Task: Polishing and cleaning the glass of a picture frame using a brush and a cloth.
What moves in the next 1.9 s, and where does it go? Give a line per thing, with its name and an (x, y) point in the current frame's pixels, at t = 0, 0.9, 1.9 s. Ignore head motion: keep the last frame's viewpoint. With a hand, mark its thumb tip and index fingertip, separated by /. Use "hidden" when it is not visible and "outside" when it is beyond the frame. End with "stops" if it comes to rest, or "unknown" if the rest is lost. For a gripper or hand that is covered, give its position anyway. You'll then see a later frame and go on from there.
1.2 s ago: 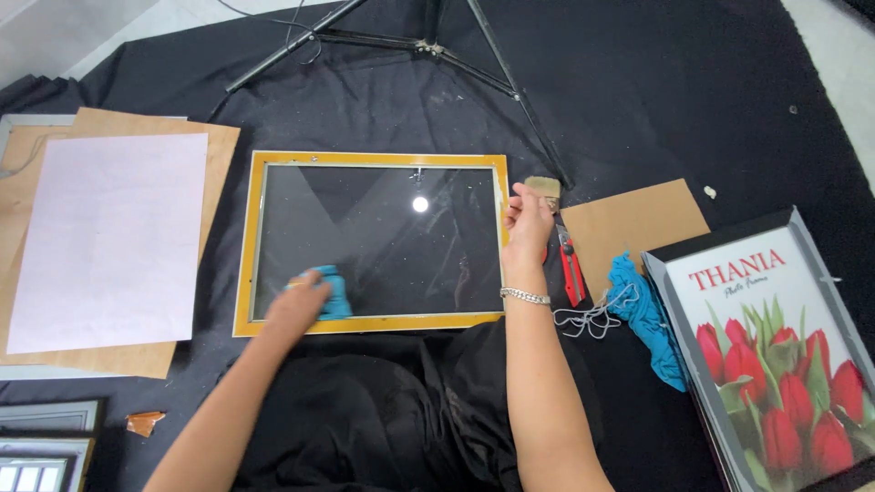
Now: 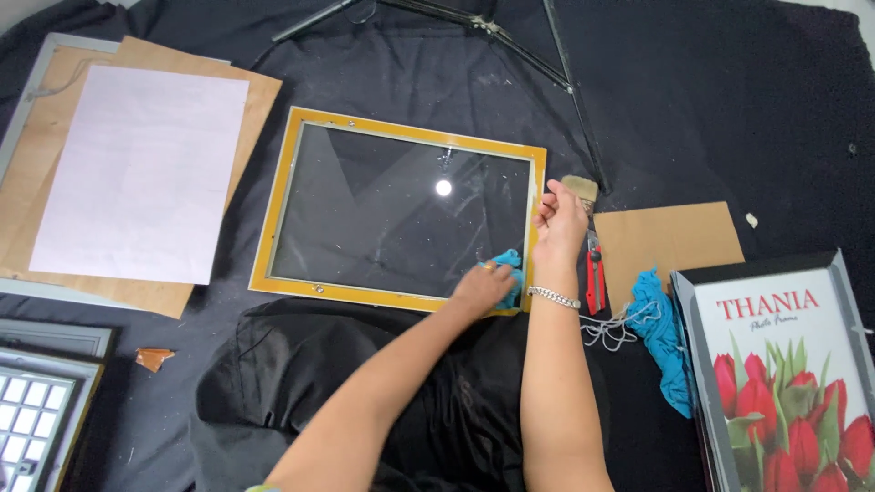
small blue cleaning cloth: (507, 276) (393, 214) (305, 188)
left hand: (504, 280)/(507, 281) (401, 236)/(403, 222) (306, 195)/(306, 184)
right hand: (560, 185)/(553, 182) (548, 181)/(541, 177) (537, 189)/(529, 185)

